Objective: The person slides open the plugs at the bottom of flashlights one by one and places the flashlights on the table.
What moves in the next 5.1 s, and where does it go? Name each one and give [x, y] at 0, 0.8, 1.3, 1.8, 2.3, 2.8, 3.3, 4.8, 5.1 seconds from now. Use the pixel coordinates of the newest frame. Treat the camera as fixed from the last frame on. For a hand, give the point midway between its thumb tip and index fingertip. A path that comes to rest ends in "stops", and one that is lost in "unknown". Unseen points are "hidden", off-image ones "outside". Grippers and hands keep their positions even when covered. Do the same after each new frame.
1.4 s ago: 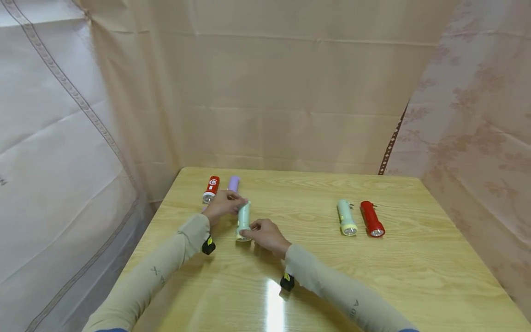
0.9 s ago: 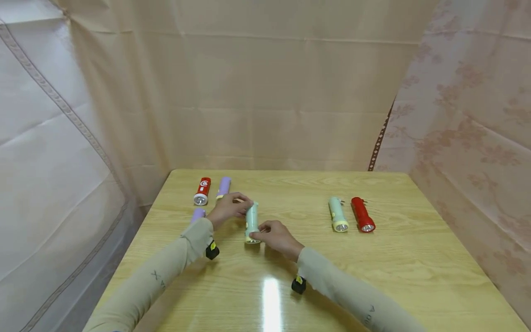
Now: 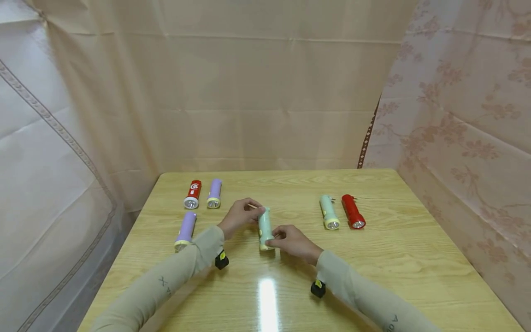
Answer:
mint green flashlight: [265, 229] [267, 228] [268, 227] [271, 230] [271, 236] stops
left hand: [264, 209] [267, 208] [269, 207] [274, 213] [274, 225] [274, 228] [272, 222] stops

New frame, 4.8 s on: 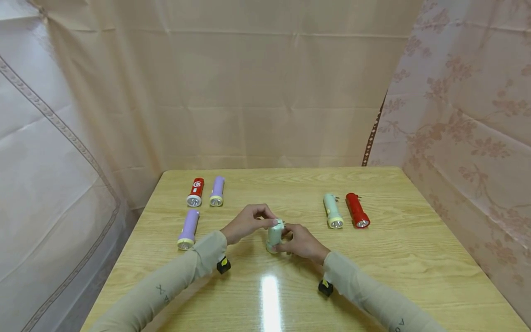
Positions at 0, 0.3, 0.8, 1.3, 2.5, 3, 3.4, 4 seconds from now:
left hand: [277, 222] [278, 222] [278, 222] [278, 222] [278, 228] [275, 217] [273, 211] [271, 209]

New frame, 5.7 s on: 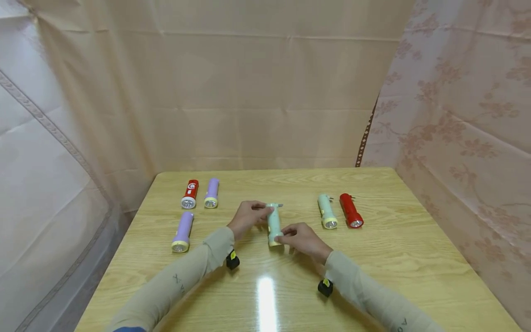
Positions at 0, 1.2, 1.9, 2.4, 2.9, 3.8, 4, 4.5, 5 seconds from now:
mint green flashlight: [274, 225] [293, 211] [300, 211] stops
left hand: [272, 207] [291, 195] [299, 195] [299, 195] [299, 198] [297, 200] [297, 200] [292, 203] [282, 203]
right hand: [278, 236] [297, 221] [303, 221] [304, 220] [305, 217] [304, 217] [304, 216] [305, 213] [299, 212]

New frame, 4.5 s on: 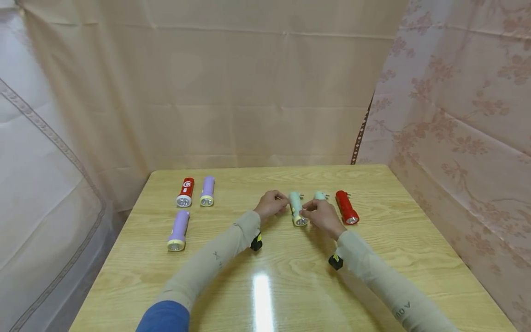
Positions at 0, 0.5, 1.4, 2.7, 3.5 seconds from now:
left hand: [289, 200] [279, 201] [267, 222] [234, 190] [211, 178]
right hand: [302, 210] [296, 209] [276, 231] [253, 219] [226, 206]

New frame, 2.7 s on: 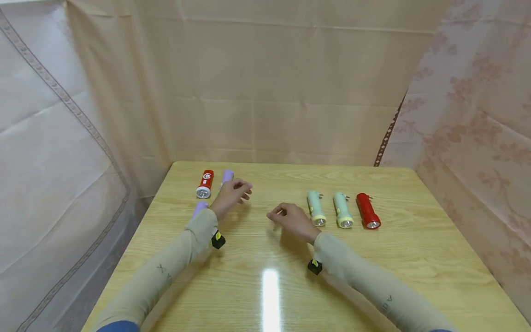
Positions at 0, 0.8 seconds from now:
left hand: [252, 186] [230, 172]
right hand: [270, 216] [244, 201]

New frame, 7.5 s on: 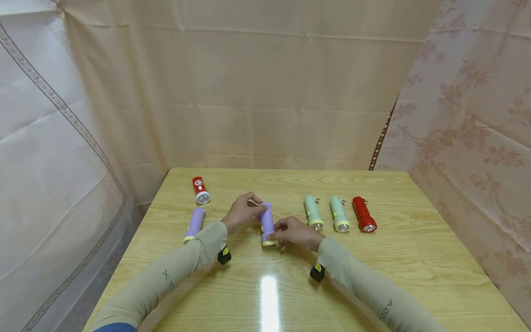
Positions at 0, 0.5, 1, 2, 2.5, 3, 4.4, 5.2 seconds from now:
purple flashlight: [267, 224] [269, 226] [271, 228] [273, 236] [272, 240] stops
left hand: [265, 207] [269, 207] [273, 210] [275, 228] [275, 232] [274, 228] stops
right hand: [270, 235] [271, 237] [273, 239] [271, 242] stops

